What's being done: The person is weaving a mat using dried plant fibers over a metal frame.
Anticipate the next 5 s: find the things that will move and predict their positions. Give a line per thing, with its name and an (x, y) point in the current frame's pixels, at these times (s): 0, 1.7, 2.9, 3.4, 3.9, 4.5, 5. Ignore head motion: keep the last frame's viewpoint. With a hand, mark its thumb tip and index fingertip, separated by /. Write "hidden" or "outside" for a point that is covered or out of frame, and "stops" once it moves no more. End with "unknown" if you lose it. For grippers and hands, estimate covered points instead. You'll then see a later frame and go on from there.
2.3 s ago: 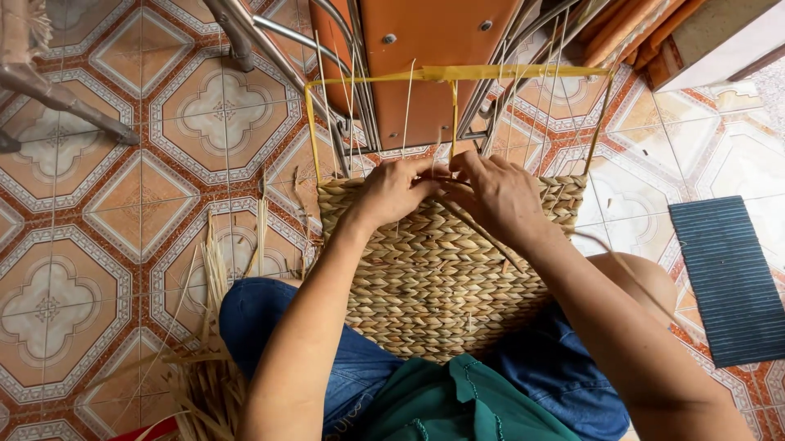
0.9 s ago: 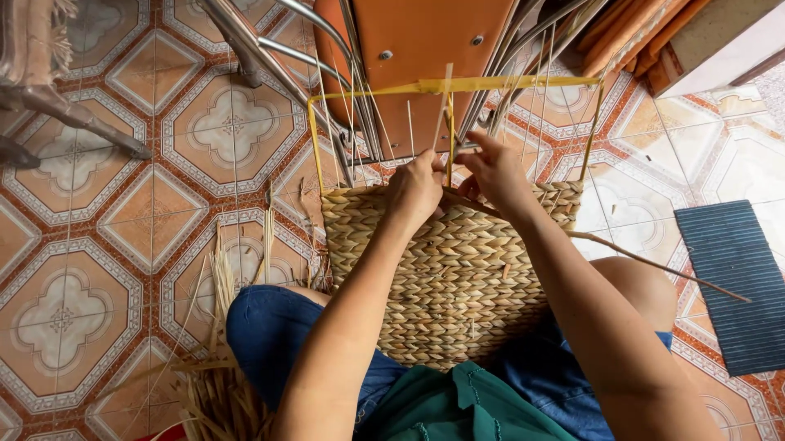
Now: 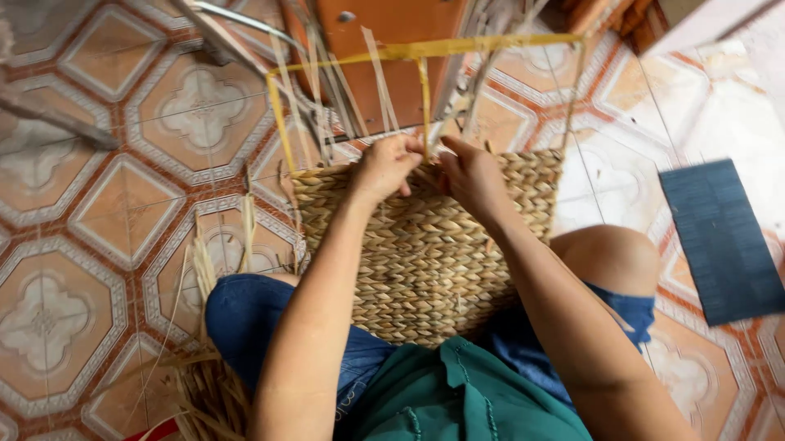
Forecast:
woven fiber mat on metal frame: (427, 245) (418, 220) (411, 223) (411, 223) (434, 239) (429, 243) (429, 243)
brown dried fiber strand: (439, 178) (495, 207) (496, 223) (496, 223) (531, 229) (583, 266) (569, 251)
pale dried fiber strand: hidden hidden (212, 394) hidden hidden (577, 209) (565, 216)
left hand: (419, 157)/(424, 153) (416, 155)/(420, 141) (192, 360)/(190, 355) (313, 272)/(300, 262) (418, 161)/(420, 156) (412, 156)/(420, 163) (411, 154)/(420, 162)
right hand: (441, 152)/(435, 145) (628, 235)/(628, 211) unknown

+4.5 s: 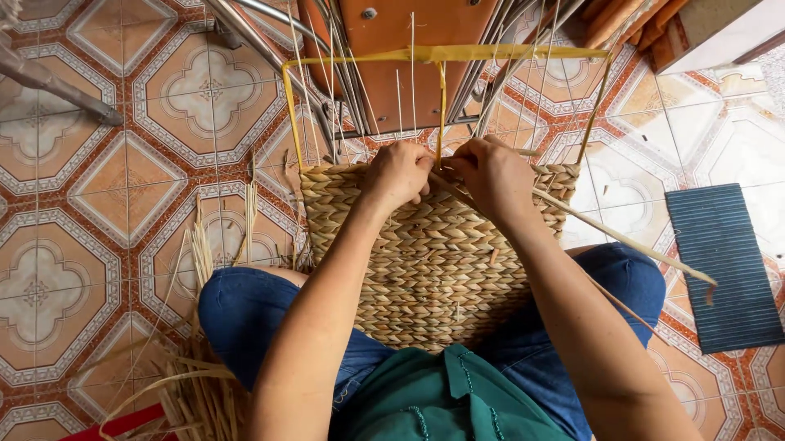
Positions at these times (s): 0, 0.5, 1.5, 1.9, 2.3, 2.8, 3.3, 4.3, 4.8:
brown dried fiber strand: (589, 279) (576, 263) (544, 91) (502, 155) (592, 168) (607, 161) (491, 171) (505, 210) (473, 197)
pale dried fiber strand: (589, 222) (576, 228) (595, 227) (587, 226) (607, 231) (616, 216) (574, 136) (512, 173) (560, 190)
left hand: (426, 157)/(433, 164) (425, 155)/(433, 164) (442, 165)/(441, 162) (446, 162)/(453, 165) (463, 159)/(464, 153) (468, 174)/(470, 171) (457, 173)/(460, 165) (473, 174)/(479, 176) (473, 171)/(474, 174)
right hand: (452, 161)/(460, 159) (448, 160)/(447, 156) (478, 162)/(480, 161) (464, 174)/(466, 174) (487, 176)/(489, 168) (499, 184)/(488, 168) (478, 156)/(477, 144) (510, 185)/(511, 152) (501, 196)/(488, 178)

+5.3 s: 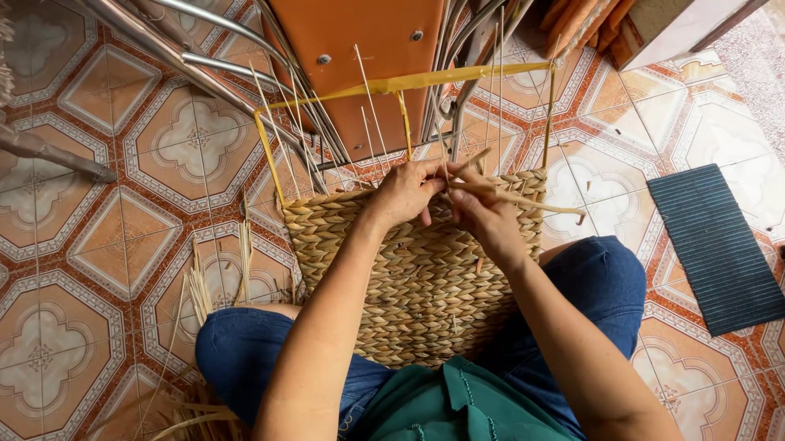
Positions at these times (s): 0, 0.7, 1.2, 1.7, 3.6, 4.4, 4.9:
woven fiber mat on metal frame: (420, 263) (419, 263) (422, 261) (419, 264) (430, 228) (405, 271) (405, 271)
brown dried fiber strand: (472, 160) (491, 180) (481, 188) (477, 157) (522, 151) (569, 201) (569, 201)
pale dried fiber strand: (521, 201) (485, 228) (482, 148) (568, 230) (519, 180) (524, 230) (524, 230)
long dried fiber strand: hidden hidden hidden hidden (224, 412) (455, 299) (484, 272)
left hand: (444, 181)/(450, 184) (447, 186)/(433, 162) (455, 168)/(447, 167) (457, 170)/(457, 175) (256, 396)/(250, 403) (458, 358)/(451, 358) (450, 372)/(436, 373)
right hand: (456, 192)/(449, 168) (502, 188)/(490, 193) (500, 150)/(496, 143) (482, 174)/(481, 171) (546, 175)/(540, 178) (457, 227)/(434, 207) (513, 185)/(491, 175)

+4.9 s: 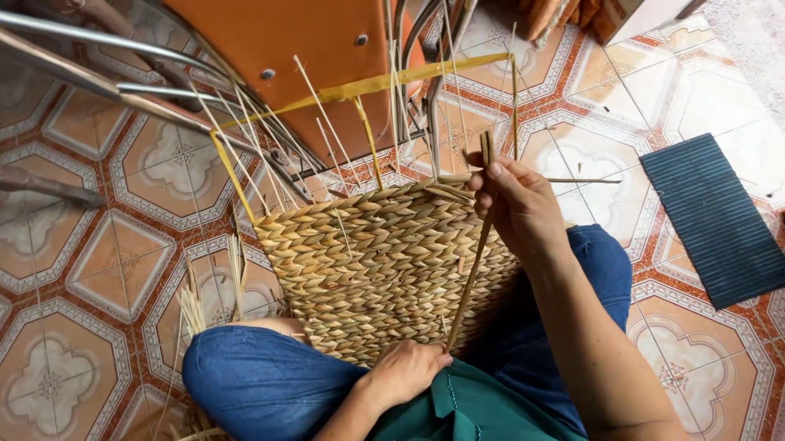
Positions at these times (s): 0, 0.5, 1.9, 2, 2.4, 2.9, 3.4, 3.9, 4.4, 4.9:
woven fiber mat on metal frame: (392, 263) (409, 251) stops
brown dried fiber strand: (564, 180) (541, 167) (571, 141) (577, 134) (567, 153) (496, 199) (584, 202) (503, 136) (502, 74) (505, 59)
pale dried fiber strand: (454, 192) (516, 205) (582, 179) hidden hidden hidden hidden hidden hidden hidden
long dried fiber strand: (476, 257) hidden (618, 183) (667, 133) (525, 69) (497, 161) (584, 169) (664, 142) (534, 101) (612, 108)
left hand: (451, 358)/(439, 361) (436, 179)/(433, 164) (456, 168)/(455, 162) (459, 154)/(451, 155) (443, 163)/(444, 151) (451, 162)/(462, 156) (466, 165)/(458, 146) (470, 149)/(465, 153) (462, 159)/(462, 147) (465, 149)/(465, 143)
right hand: (496, 167)/(474, 159) (770, 159)/(756, 149) (462, 167)/(469, 156) (462, 156)/(470, 144) (457, 153)/(458, 130) (481, 160)/(476, 135) (478, 193)/(500, 168) (509, 131)/(509, 124) (488, 123)/(485, 117) (559, 129)/(538, 134)

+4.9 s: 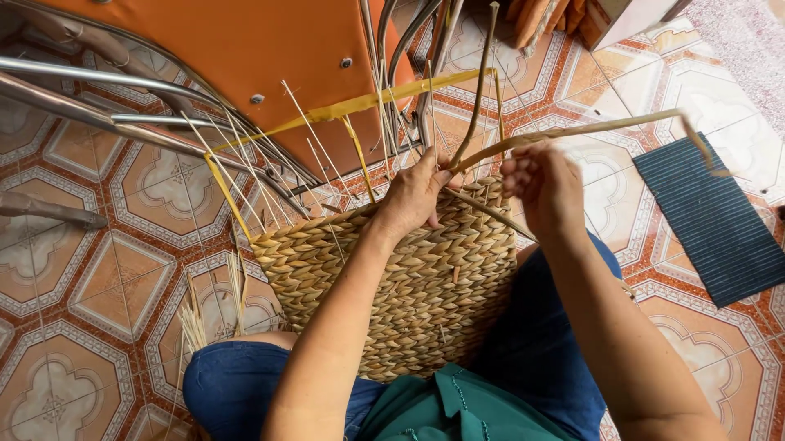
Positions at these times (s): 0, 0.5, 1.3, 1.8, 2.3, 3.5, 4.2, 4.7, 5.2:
brown dried fiber strand: (481, 86) (481, 179) (490, 189) (489, 212) (488, 211) hidden hidden hidden hidden
long dried fiber strand: (589, 127) (518, 227) (592, 133) (539, 155) (600, 160) (560, 122) (540, 136) (591, 167) (519, 208)
left hand: (449, 173)/(449, 166) (470, 178)/(475, 167) (472, 173)/(464, 176) (452, 177)/(452, 177) (473, 175)/(472, 163) (469, 163)/(460, 172) (467, 178)/(468, 164) (470, 163)/(471, 163) (475, 163)/(477, 163)
right hand: (539, 149)/(520, 154) (478, 193)/(493, 168) (491, 163)/(493, 158) (467, 180)/(466, 171) (500, 171)/(508, 153) (506, 173)/(501, 163) (483, 157)/(483, 158) (509, 165)/(493, 156) (499, 178)/(512, 166)

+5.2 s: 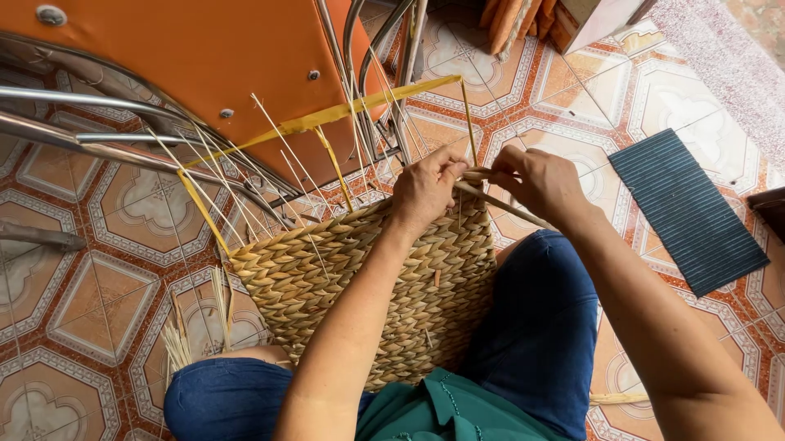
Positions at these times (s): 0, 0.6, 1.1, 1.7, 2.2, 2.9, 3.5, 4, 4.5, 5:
long dried fiber strand: (509, 208) (490, 184) (463, 65) (513, 93) (510, 158) (388, 173) (414, 181) (414, 151) (361, 170) (473, 104)
left hand: (462, 164)/(465, 165) (460, 161)/(458, 157) (474, 171)/(466, 167) (469, 166)/(469, 171) (486, 159)/(480, 159) (477, 159)/(478, 160) (465, 143)/(456, 145) (462, 202)/(448, 187) (418, 318)/(428, 326) (452, 160)/(451, 153)
right hand: (487, 179)/(500, 167) (506, 202)/(504, 191) (471, 152)/(459, 143) (523, 119)/(512, 122) (546, 133)/(541, 114) (478, 164)/(479, 155) (479, 184)/(465, 164) (470, 181)/(468, 156) (467, 175)/(461, 156) (476, 162)/(473, 156)

